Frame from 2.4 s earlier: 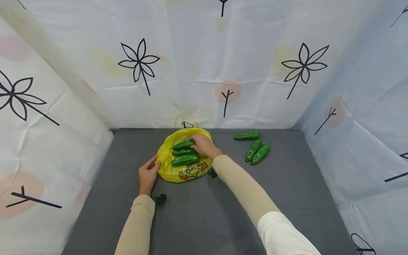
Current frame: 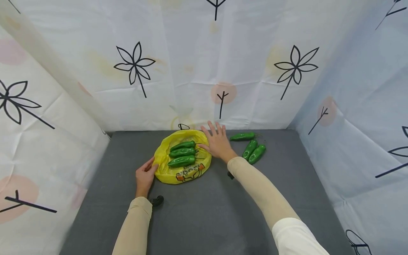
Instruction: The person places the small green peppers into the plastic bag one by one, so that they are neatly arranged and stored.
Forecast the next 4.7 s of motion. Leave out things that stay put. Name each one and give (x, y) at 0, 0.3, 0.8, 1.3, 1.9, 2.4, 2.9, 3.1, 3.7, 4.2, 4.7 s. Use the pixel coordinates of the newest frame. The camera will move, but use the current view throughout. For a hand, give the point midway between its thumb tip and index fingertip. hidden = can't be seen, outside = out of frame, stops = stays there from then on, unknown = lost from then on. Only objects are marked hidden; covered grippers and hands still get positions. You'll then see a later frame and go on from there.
right hand: (199, 136) (204, 136) (213, 137) (221, 139) (230, 144) unknown

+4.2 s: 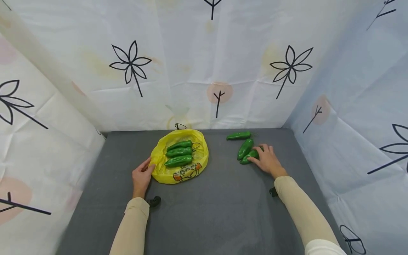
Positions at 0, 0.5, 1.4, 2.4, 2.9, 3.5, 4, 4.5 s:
small green pepper: (251, 156) (249, 158) (244, 152) (229, 142) (220, 142) (208, 147) (200, 150) (190, 154)
right hand: (251, 154) (252, 156) (247, 152) (230, 143) (221, 143) (211, 147) (201, 150) (192, 154)

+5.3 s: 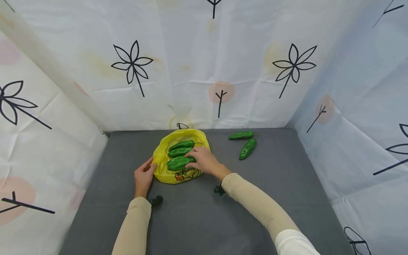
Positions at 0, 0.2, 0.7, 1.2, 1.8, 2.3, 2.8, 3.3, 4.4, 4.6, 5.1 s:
right hand: (184, 164) (183, 165) (182, 165) (180, 166) (181, 166) (181, 161) (188, 154) (200, 152) (227, 152) (231, 151) (241, 151)

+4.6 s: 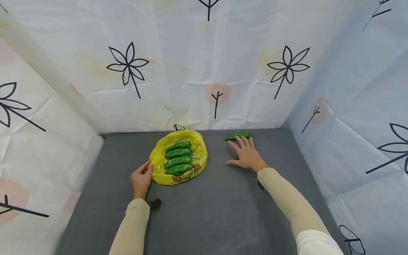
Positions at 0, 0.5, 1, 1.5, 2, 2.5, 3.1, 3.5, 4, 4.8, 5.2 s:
small green pepper: (244, 149) (244, 149) (245, 151) (241, 151) (238, 150) (230, 147) (222, 144) (211, 142) (204, 143) (189, 145) (182, 147)
right hand: (228, 152) (237, 152) (240, 151) (242, 152) (239, 152) (231, 149) (222, 145) (212, 144) (204, 144) (192, 146) (186, 148)

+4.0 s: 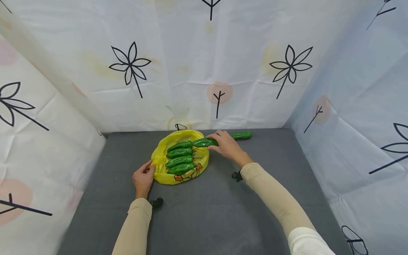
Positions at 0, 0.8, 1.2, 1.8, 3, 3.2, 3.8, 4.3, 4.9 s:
small green pepper: (206, 142) (191, 145) (185, 147) (180, 150) stops
right hand: (206, 144) (193, 145) (188, 148) (183, 150) (182, 152) (182, 151) (189, 142) (203, 136) (219, 137)

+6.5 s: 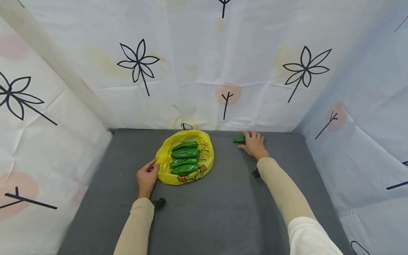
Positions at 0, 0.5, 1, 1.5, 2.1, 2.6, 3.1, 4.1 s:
slim green pepper: (244, 140) (244, 142) (243, 145) (240, 144) (234, 143) (226, 143) (219, 143) (204, 145)
right hand: (241, 138) (246, 140) (245, 145) (241, 145) (235, 143) (229, 142) (222, 142) (208, 144)

